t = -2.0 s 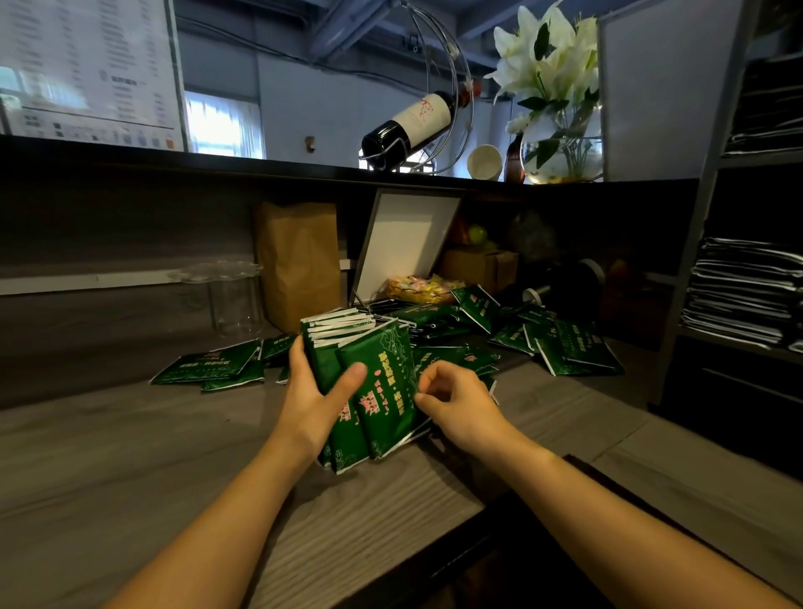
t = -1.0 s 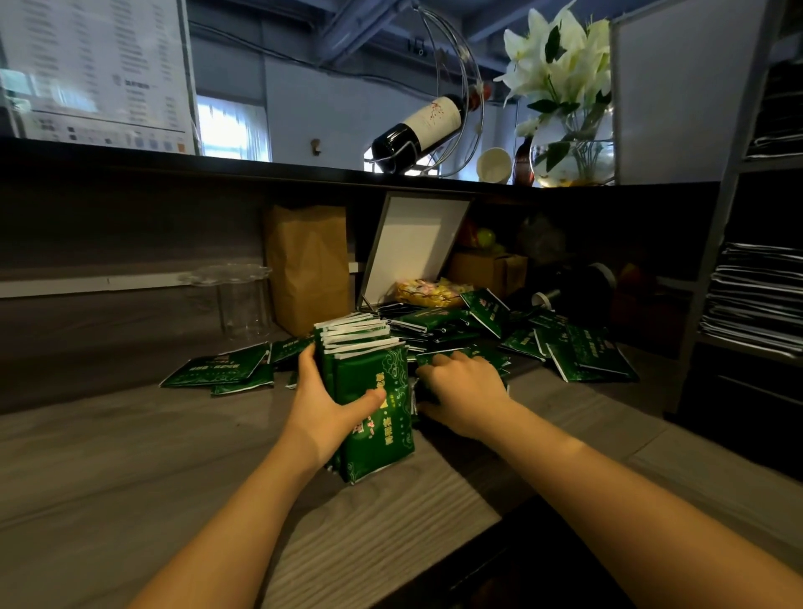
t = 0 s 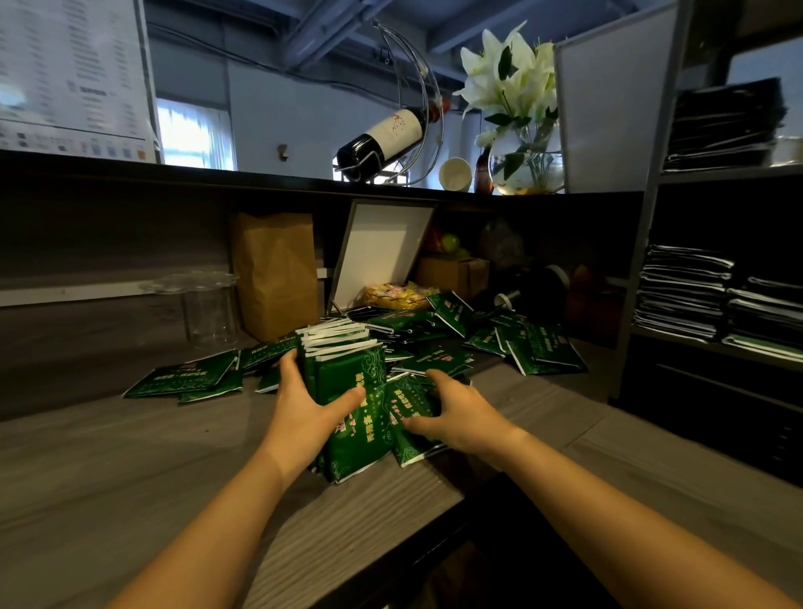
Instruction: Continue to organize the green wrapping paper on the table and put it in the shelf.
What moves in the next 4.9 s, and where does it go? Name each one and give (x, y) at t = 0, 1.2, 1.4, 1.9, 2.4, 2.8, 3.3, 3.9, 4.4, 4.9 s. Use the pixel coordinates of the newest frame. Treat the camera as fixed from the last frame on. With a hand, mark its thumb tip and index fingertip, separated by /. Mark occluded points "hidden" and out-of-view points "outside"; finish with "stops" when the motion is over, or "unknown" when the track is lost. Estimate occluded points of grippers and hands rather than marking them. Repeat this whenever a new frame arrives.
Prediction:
thick stack of green packets: (344, 398) (345, 402) (349, 399) (348, 398) (349, 404) (351, 406) (350, 410) (345, 404) (385, 376) (492, 303)
left hand: (362, 391)/(314, 343) (366, 393)/(313, 341) (362, 395)/(318, 338) (362, 394)/(335, 342) (371, 384)/(320, 333) (361, 392)/(332, 338) (365, 402)/(335, 349) (351, 387)/(340, 357) (397, 377)/(376, 350) (504, 284)/(507, 305)
right hand: (403, 417)/(420, 370) (371, 405)/(376, 381) (365, 357)/(375, 327) (360, 344)/(374, 323) (343, 371)/(364, 328) (348, 370)/(375, 325) (350, 353)/(359, 341) (346, 410)/(349, 339) (386, 368)/(377, 338) (491, 267)/(471, 292)

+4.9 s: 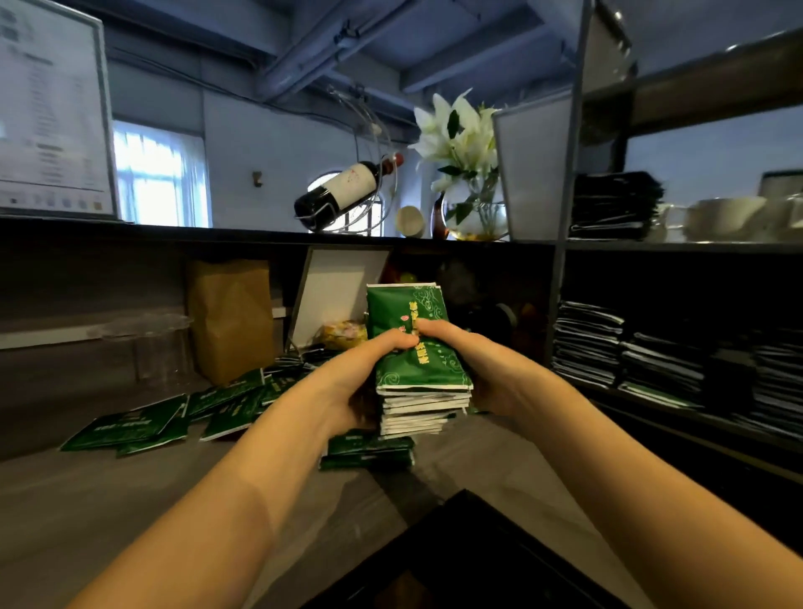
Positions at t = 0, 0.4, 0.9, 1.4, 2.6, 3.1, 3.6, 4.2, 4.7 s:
thick stack of green packets: (417, 358) (571, 267) (733, 177) (720, 196) (681, 198) (698, 191) (698, 191) hidden hidden
left hand: (422, 344)/(428, 361) (580, 242)/(590, 273) (764, 130)/(752, 190) (691, 161)/(702, 206) (663, 230)/(644, 226) (562, 268)/(556, 271) (397, 377)/(392, 376) (362, 442)/(347, 408) (350, 447)/(347, 423)
right hand: (411, 329)/(399, 347) (606, 221)/(620, 167) (734, 256)/(756, 119) (714, 213)/(745, 128) (678, 211)/(724, 127) (619, 222)/(620, 211) (428, 369)/(430, 363) (378, 429)/(373, 389) (385, 414)/(379, 414)

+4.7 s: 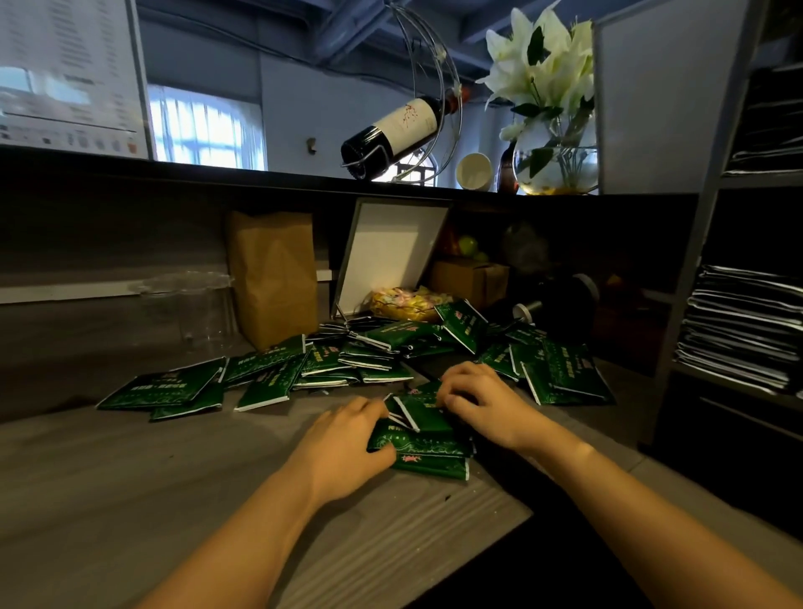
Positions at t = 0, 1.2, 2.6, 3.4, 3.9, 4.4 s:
stack of green packets: (424, 411) (457, 398) (415, 382) (332, 388) (348, 399) (346, 397)
left hand: (395, 438)/(393, 407) (384, 392)/(387, 401) (391, 365)/(403, 350) (323, 377)/(325, 369) (334, 388)/(338, 377) (332, 384)/(334, 373)
right hand: (439, 401)/(431, 399) (454, 376)/(446, 378) (416, 361)/(417, 353) (437, 441)/(448, 384) (443, 446)/(437, 383) (449, 415)/(443, 401)

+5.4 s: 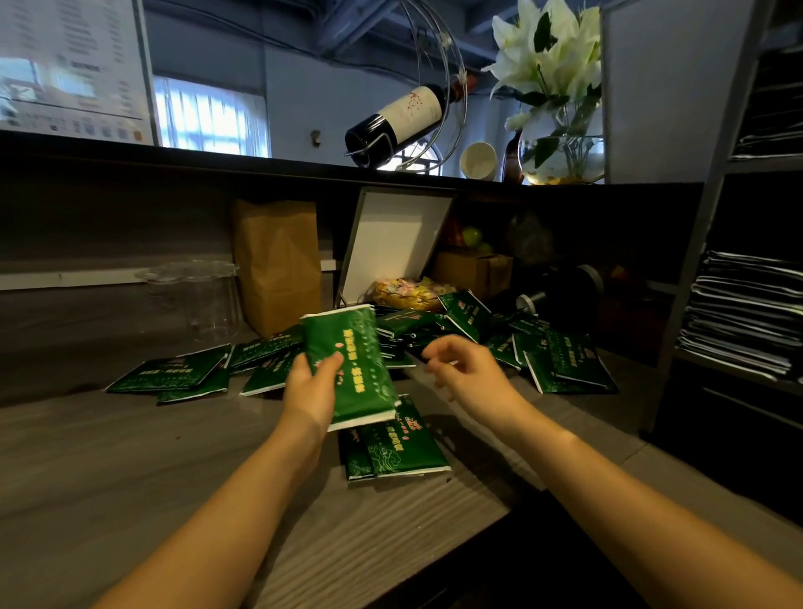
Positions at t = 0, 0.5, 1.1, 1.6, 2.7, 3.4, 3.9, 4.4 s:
stack of green packets: (349, 367) (316, 366) (303, 368) (290, 366) (359, 384) (419, 347) (430, 343) (415, 350)
small bunch of green packets: (394, 443) (379, 437) (393, 394) (383, 428) (409, 362) hidden hidden hidden
loose pile of green packets: (571, 363) (571, 363) (571, 363) (571, 363) (571, 363) (571, 363) (566, 361) (551, 373)
left hand: (333, 352)/(331, 346) (305, 354)/(302, 350) (292, 355)/(287, 359) (277, 356)/(270, 358) (358, 365)/(356, 356) (420, 330)/(417, 327) (430, 329)/(426, 326) (414, 335)/(411, 334)
right hand: (425, 366)/(416, 364) (388, 444)/(408, 408) (424, 371)/(417, 357) (394, 421)/(401, 402) (420, 373)/(431, 303) (487, 322)/(482, 307) (508, 352)/(525, 333) (496, 353)/(504, 353)

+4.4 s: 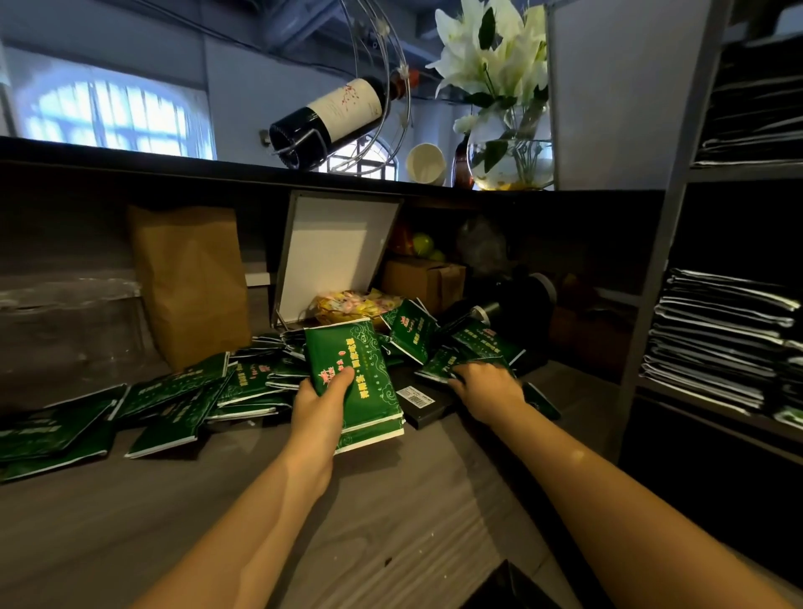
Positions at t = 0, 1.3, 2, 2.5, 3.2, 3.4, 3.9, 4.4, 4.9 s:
stack of green packets: (354, 384) (357, 305) (316, 334) (310, 347) (347, 330) (341, 323) (270, 403) (264, 434) (269, 439)
loose pile of green packets: (508, 396) (457, 484) stops
green packet: (413, 330) (413, 330) (377, 387) (364, 417) (364, 417) (364, 417) hidden hidden hidden
pair of green packets: hidden hidden hidden hidden (438, 346) (437, 323) (354, 378) (333, 416) (349, 409)
left hand: (352, 367)/(349, 365) (356, 290)/(351, 291) (312, 320)/(306, 326) (306, 327)/(299, 335) (346, 313)/(343, 319) (339, 307)/(335, 314) (268, 379)/(253, 383) (263, 413)/(247, 406) (277, 423)/(248, 407)
right hand: (449, 376)/(458, 375) (425, 333)/(445, 312) (381, 384)/(394, 365) (441, 345)/(444, 340) (443, 352)/(460, 330) (443, 328)/(453, 314) (358, 373)/(358, 359) (353, 403)/(350, 401) (362, 407)/(362, 387)

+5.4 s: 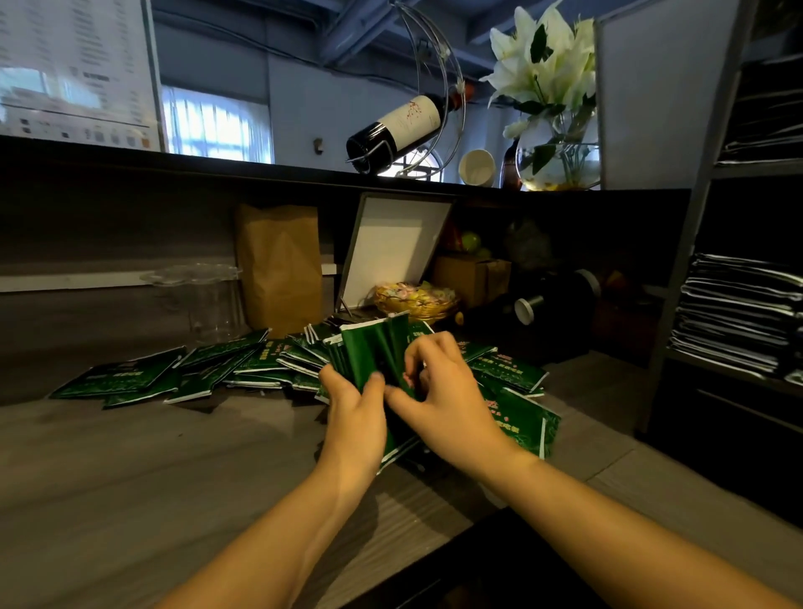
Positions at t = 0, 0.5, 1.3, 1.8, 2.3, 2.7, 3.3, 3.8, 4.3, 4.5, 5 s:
stack of green packets: (374, 383) (372, 376) (373, 384) (365, 387) (333, 404) (285, 434) (298, 440) (313, 418) (528, 294) (678, 242) outside
green packet: hidden hidden (443, 360) (412, 369) hidden hidden hidden hidden hidden hidden hidden
left hand: (372, 362)/(351, 355) (382, 358)/(339, 361) (368, 367)/(332, 361) (381, 369)/(329, 357) (322, 412)/(315, 349) (285, 432)/(280, 373) (303, 427)/(291, 384) (322, 384)/(309, 359) (530, 287)/(508, 281) (705, 221)/(638, 233) outside
right hand: (382, 388)/(405, 378) (461, 360)/(436, 348) (433, 351)/(444, 343) (411, 375)/(385, 355) (321, 374)/(337, 343) (267, 427)/(312, 362) (285, 396)/(331, 355) (318, 410)/(323, 368) (538, 289)/(519, 280) (696, 220)/(655, 235) outside

